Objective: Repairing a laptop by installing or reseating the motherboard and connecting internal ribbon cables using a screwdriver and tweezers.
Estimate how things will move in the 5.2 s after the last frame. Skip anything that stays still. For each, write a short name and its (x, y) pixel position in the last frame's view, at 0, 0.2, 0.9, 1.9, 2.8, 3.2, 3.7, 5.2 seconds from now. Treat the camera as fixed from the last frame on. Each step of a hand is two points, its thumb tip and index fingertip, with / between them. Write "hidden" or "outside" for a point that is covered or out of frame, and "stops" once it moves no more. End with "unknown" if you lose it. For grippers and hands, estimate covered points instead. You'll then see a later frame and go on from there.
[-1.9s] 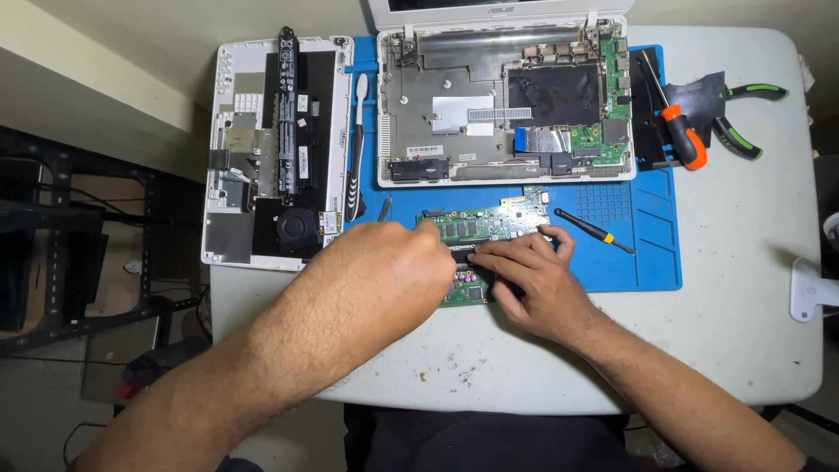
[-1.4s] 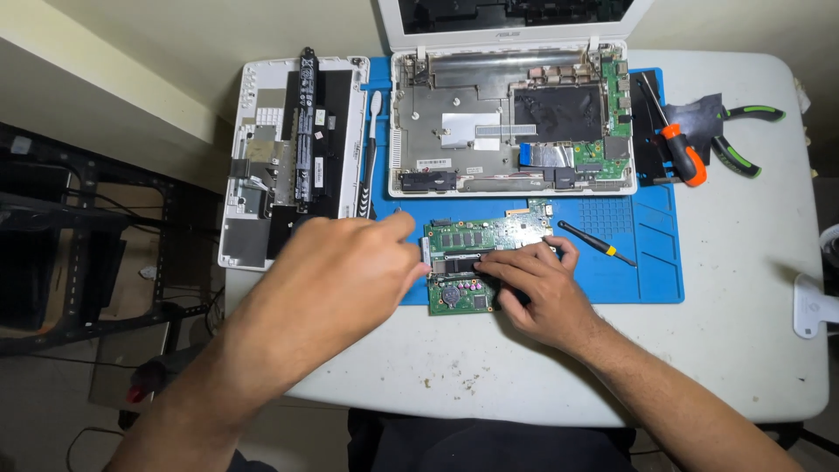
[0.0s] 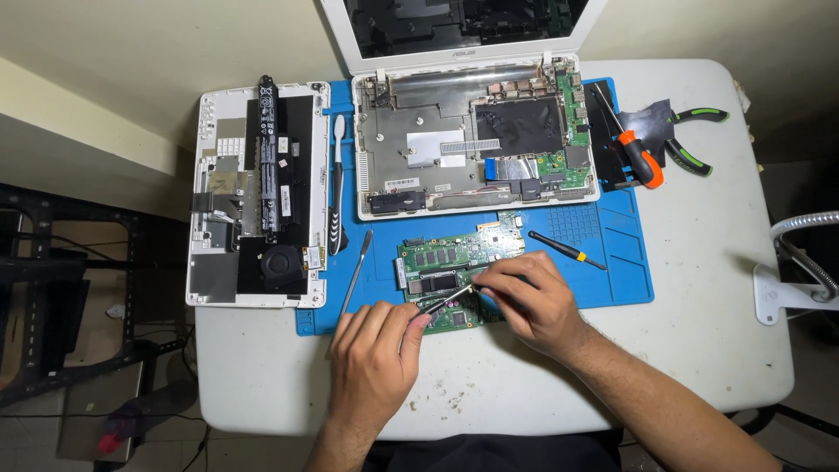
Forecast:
left hand: (428, 320)/(417, 317) (429, 319)/(416, 318) (425, 317)/(417, 320) (430, 323)/(423, 323) (438, 327)/(428, 322) (438, 333)/(427, 324) (434, 321)/(424, 325) (406, 319)/(409, 324)
right hand: (484, 289)/(476, 279) (481, 294)/(475, 282) (482, 289)/(472, 282) (486, 291)/(476, 284) (490, 300)/(480, 289) (489, 299)/(478, 291) (478, 302)/(478, 296) (524, 258)/(521, 262)

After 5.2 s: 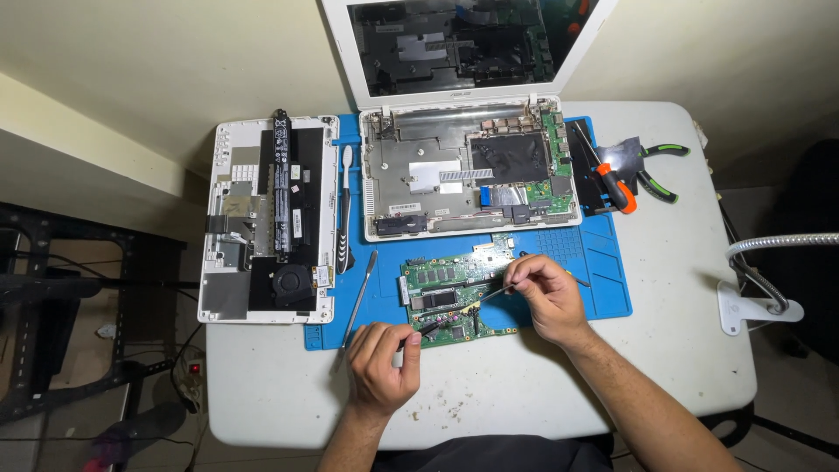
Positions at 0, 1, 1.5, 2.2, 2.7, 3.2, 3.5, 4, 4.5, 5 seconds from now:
black precision screwdriver with blue cap and taped shaft: (439, 324) (434, 325) (413, 306) (407, 295) (413, 293) hidden hidden hidden hidden hidden
left hand: (413, 334)/(414, 339) (425, 338)/(417, 322) (380, 325)/(381, 319) (413, 294)/(412, 296) (427, 291)/(425, 291) (436, 282)/(444, 273) (467, 273)/(456, 289) (467, 278)/(459, 292) (476, 281)/(474, 290) (477, 276)/(474, 293)
right hand: (518, 278)/(515, 282) (519, 282)/(513, 278) (514, 295)/(521, 259) (469, 330)/(465, 299) (469, 331)/(464, 299) (469, 332)/(465, 301) (471, 331)/(468, 303) (472, 333)/(472, 307) stops

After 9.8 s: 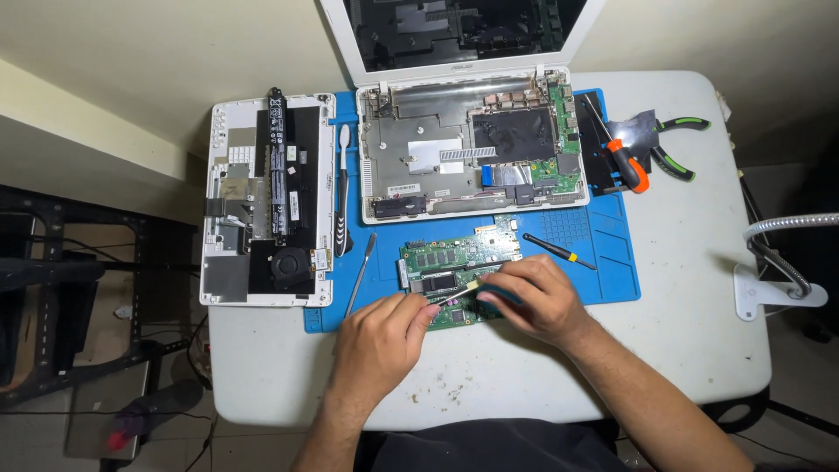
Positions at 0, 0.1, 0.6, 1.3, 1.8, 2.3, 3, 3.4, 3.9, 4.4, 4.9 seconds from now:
black precision screwdriver with blue cap and taped shaft: (438, 303) (439, 303) (443, 306) (443, 312) (448, 314) (430, 313) (434, 325) (446, 327) (442, 316) (439, 314) (435, 312)
left hand: (434, 309)/(420, 318) (434, 308)/(419, 322) (431, 310)/(429, 337) (452, 319)/(431, 327) (455, 320)/(438, 328) (434, 322)/(425, 328) (432, 335)/(428, 342) (442, 332)/(443, 358) (423, 326)/(434, 360) (417, 320)/(434, 371) (416, 319)/(431, 363)
right hand: (479, 296)/(485, 278) (479, 294)/(485, 278) (482, 295)/(487, 282) (482, 292)/(484, 284) (477, 295)/(483, 287) (503, 283)/(511, 277) (517, 281)/(525, 268) (525, 279)/(531, 266) (515, 280)/(515, 255) (522, 266)/(514, 265) (522, 267)/(513, 267)

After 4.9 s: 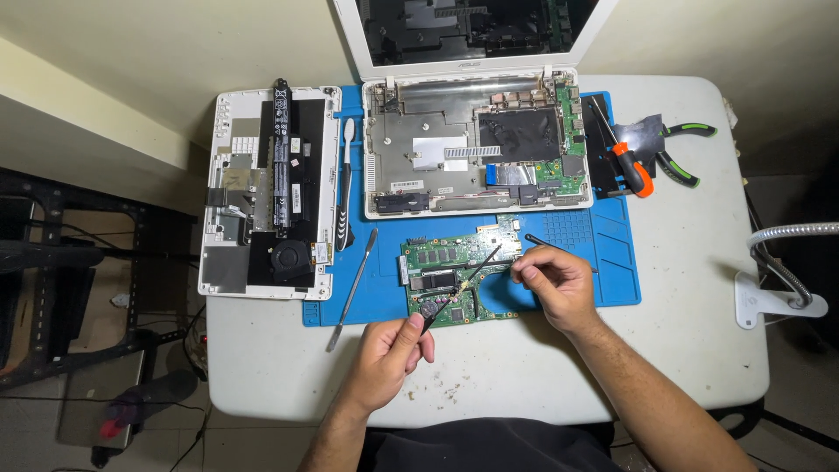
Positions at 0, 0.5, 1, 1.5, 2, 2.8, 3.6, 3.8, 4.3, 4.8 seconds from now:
black precision screwdriver with blue cap and taped shaft: (437, 311) (417, 303) (350, 297) (363, 281) (368, 281) hidden hidden hidden hidden hidden
left hand: (417, 317)/(430, 362) (394, 318)/(408, 328) (340, 310)/(320, 301) (362, 278)/(364, 276) (367, 277)/(368, 275) (425, 277)/(399, 274) (409, 270)/(398, 279) (423, 258)/(421, 278) (416, 262)/(403, 279) (412, 258)/(403, 272)
right hand: (525, 268)/(516, 269) (523, 268)/(515, 270) (475, 302)/(476, 299) (462, 309)/(463, 288) stops

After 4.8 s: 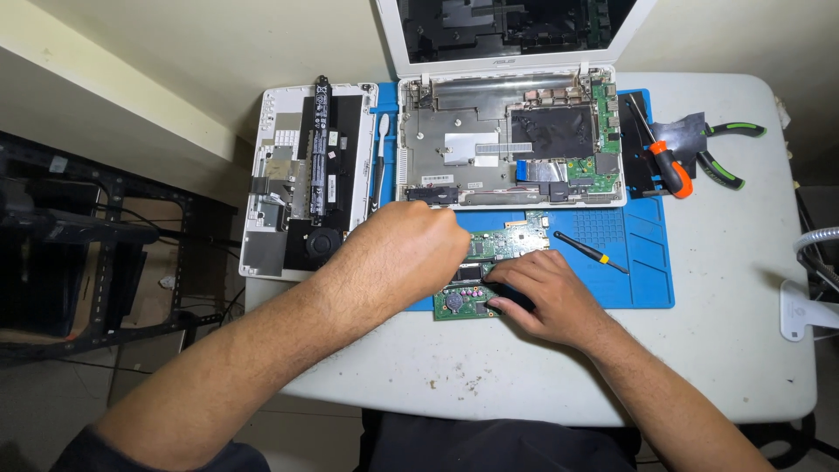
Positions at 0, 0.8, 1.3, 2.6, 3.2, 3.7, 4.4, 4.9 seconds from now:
black precision screwdriver with blue cap and taped shaft: hidden hidden hidden hidden hidden hidden (420, 242) (466, 288)
left hand: (439, 243)/(430, 256) (446, 244)/(441, 257) (434, 245)/(427, 259) (439, 240)/(436, 257) (437, 245)/(426, 264) (442, 246)/(439, 268) (411, 252)/(393, 256) (450, 294)/(438, 317)
right hand: (488, 302)/(488, 280) (488, 303)/(488, 280) (488, 303)/(488, 281) (488, 303)/(488, 279) (488, 303)/(488, 279) (487, 303)/(487, 279) (507, 279)/(511, 262) (509, 279)/(521, 261)

